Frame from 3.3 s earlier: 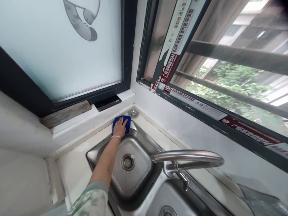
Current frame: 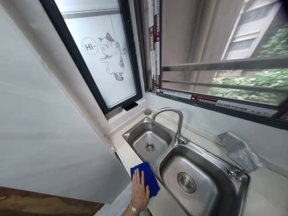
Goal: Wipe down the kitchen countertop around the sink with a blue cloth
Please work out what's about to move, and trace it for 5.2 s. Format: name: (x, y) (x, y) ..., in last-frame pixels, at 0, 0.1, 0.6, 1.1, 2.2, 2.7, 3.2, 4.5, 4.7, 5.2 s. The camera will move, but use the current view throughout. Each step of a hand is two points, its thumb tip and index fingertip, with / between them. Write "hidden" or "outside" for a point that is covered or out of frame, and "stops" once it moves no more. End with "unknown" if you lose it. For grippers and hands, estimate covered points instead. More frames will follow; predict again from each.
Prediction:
blue cloth: (145, 179) (148, 184) (149, 186) (133, 160) (154, 188) outside outside outside outside (274, 209)
left hand: (146, 188)/(143, 172) (148, 191)/(145, 175) (152, 188)/(152, 174) (137, 159)/(134, 151) (157, 192)/(157, 177) outside outside unknown

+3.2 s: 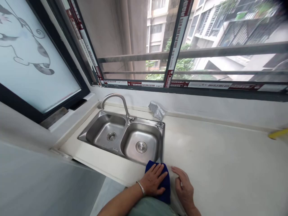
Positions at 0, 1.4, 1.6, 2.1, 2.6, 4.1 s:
blue cloth: (158, 181) (188, 177) (179, 160) (174, 136) (171, 151) (173, 123)
right hand: (178, 179)/(173, 170) (183, 178)/(175, 164) (175, 160)/(169, 150) (170, 134)/(169, 128) (166, 151)/(163, 142) (169, 124)/(167, 118)

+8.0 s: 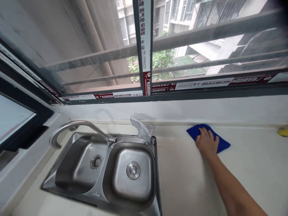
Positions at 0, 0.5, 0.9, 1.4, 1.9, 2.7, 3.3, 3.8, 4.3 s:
blue cloth: (208, 138) (186, 149) (173, 169) (174, 197) (166, 158) (164, 151) (186, 203) outside outside
right hand: (199, 137)/(200, 128) (178, 148)/(177, 138) (169, 169)/(162, 157) (173, 203)/(160, 189) (164, 160)/(158, 151) (161, 152)/(155, 144) (185, 208)/(173, 193) outside outside

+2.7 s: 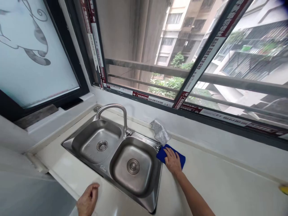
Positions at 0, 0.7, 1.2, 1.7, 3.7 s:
blue cloth: (171, 157) (180, 202) outside outside outside
right hand: (168, 157)/(164, 149) (178, 207)/(172, 191) outside outside outside

